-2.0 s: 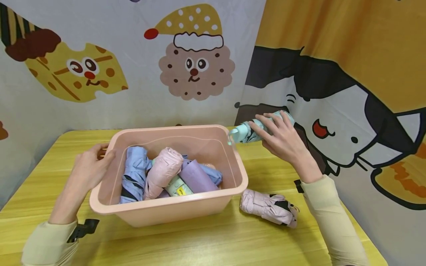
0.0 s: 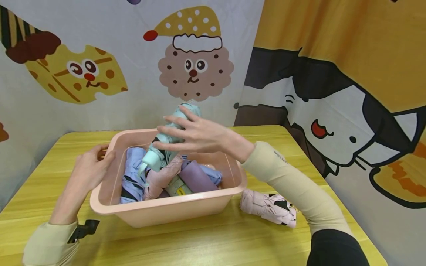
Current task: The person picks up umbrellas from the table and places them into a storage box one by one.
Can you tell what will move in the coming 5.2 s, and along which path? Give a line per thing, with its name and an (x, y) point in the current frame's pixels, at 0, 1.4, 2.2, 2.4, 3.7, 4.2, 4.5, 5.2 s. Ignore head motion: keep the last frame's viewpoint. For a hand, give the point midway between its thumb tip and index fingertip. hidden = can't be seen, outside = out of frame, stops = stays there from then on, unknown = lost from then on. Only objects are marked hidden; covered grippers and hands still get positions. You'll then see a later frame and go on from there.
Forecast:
mint green folded umbrella: (171, 137) (153, 161) (141, 168) stops
pink folded umbrella with black patches: (269, 208) (269, 208) (269, 208) (269, 208) (269, 208) (267, 207) (267, 206) (265, 189)
right hand: (166, 145) (151, 168) (180, 151) (192, 147) (249, 186) (256, 205) (255, 204) (256, 191)

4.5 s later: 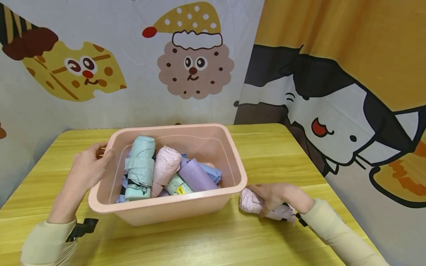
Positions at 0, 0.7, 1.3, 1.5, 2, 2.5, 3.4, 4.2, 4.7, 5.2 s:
pink folded umbrella with black patches: (268, 205) (266, 189) (268, 167) (269, 161) (269, 149) (265, 141) (258, 129) (235, 119) (209, 119) (179, 125)
right hand: (255, 203) (256, 189) (258, 167) (259, 162) (260, 152) (257, 143) (249, 130) (227, 121) (199, 124) (167, 134)

